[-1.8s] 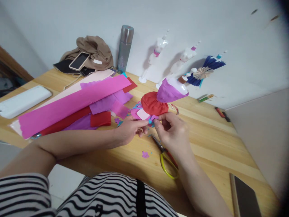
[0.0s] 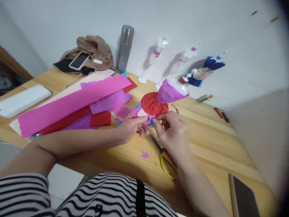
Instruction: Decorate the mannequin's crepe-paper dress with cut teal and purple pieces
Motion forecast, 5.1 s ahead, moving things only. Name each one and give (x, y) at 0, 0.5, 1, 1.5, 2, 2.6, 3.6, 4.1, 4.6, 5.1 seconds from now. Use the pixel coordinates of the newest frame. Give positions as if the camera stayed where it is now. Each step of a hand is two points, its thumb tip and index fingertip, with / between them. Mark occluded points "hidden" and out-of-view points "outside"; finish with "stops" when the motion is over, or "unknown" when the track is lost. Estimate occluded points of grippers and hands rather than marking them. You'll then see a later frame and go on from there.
right hand: (155, 118)/(156, 123) (155, 118)/(156, 123) (156, 119)/(150, 123) (154, 121)/(147, 114) (153, 120)/(148, 119) (154, 119)/(150, 116) (171, 105)/(174, 103) (168, 106)/(171, 104) (176, 102)/(178, 107) (157, 122)/(158, 123)

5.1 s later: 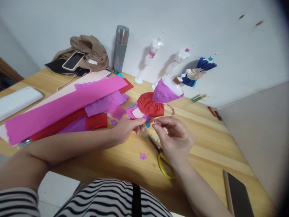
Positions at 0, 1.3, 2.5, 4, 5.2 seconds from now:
right hand: (154, 123)/(155, 124) (150, 120)/(146, 120) (147, 119)/(151, 123) (149, 121)/(148, 123) (151, 121)/(148, 125)

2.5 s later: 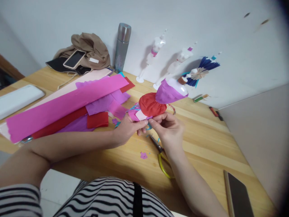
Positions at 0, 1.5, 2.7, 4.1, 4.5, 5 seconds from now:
right hand: (149, 119)/(153, 122) (151, 121)/(150, 122) (153, 120)/(150, 125) (166, 120)/(165, 124) (154, 127)/(143, 123) (154, 126)/(143, 123)

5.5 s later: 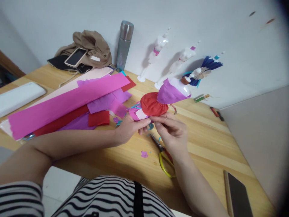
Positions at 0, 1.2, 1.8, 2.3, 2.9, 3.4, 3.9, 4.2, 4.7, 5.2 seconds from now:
left hand: (155, 120)/(147, 121) (156, 127)/(151, 123) (152, 119)/(150, 121) (151, 124)/(150, 124) (150, 123)/(151, 123) (150, 124)/(151, 122) (151, 124)/(151, 122) (150, 121)/(153, 118) (151, 121)/(154, 121) (153, 122)/(153, 121)
right hand: (155, 122)/(147, 122) (154, 122)/(155, 127) (153, 126)/(153, 130) (156, 121)/(157, 126) (156, 127)/(156, 125) (154, 121)/(158, 127) (158, 121)/(157, 123) (147, 125)/(150, 128) (153, 124)/(151, 129) (153, 125)/(153, 129)

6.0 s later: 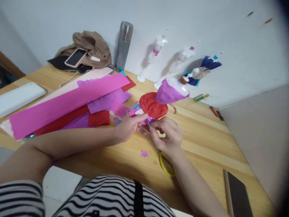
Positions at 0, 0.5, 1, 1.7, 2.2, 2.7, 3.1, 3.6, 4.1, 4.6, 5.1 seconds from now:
left hand: (151, 114)/(151, 118) (151, 115)/(152, 121) (151, 116)/(152, 120) (151, 116)/(151, 119) (155, 125)/(151, 125) (152, 124)/(150, 123) (155, 126)/(152, 124) (156, 123)/(150, 122) (156, 123)/(150, 121) (156, 120)/(149, 119) (152, 123)/(147, 121)
right hand: (152, 124)/(150, 130) (152, 124)/(150, 129) (151, 124)/(151, 130) (148, 128)/(147, 127) (160, 128)/(156, 127) (154, 122)/(153, 126) (154, 120)/(155, 122) (153, 119)/(155, 123) (157, 116)/(161, 120) (156, 115)/(156, 115) (155, 115)/(156, 116)

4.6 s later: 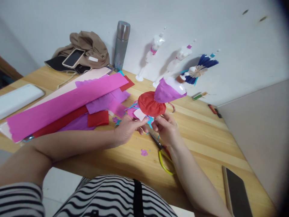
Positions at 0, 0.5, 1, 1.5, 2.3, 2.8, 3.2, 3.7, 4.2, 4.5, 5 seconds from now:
mannequin in purple and red paper dress: (157, 99) (157, 100) (157, 100) (157, 99) (157, 98) (154, 96) (161, 88) (158, 90) stops
left hand: (154, 119)/(147, 118) (151, 122)/(146, 121) (152, 122)/(147, 122) (149, 125)/(146, 123) (150, 122)/(146, 123) (151, 117)/(143, 121) (147, 120)/(147, 118) (148, 121)/(147, 119) (152, 123)/(146, 126) (153, 125)/(147, 129) (153, 123)/(147, 125)
right hand: (155, 114)/(155, 114) (153, 114)/(154, 115) (165, 119)/(167, 128) (157, 122)/(152, 121) (156, 107)/(159, 96) (150, 97)/(152, 93) (158, 87)/(158, 85) (155, 90)/(155, 88) (166, 92)/(158, 88) (161, 109)/(167, 93) (155, 108)/(158, 95)

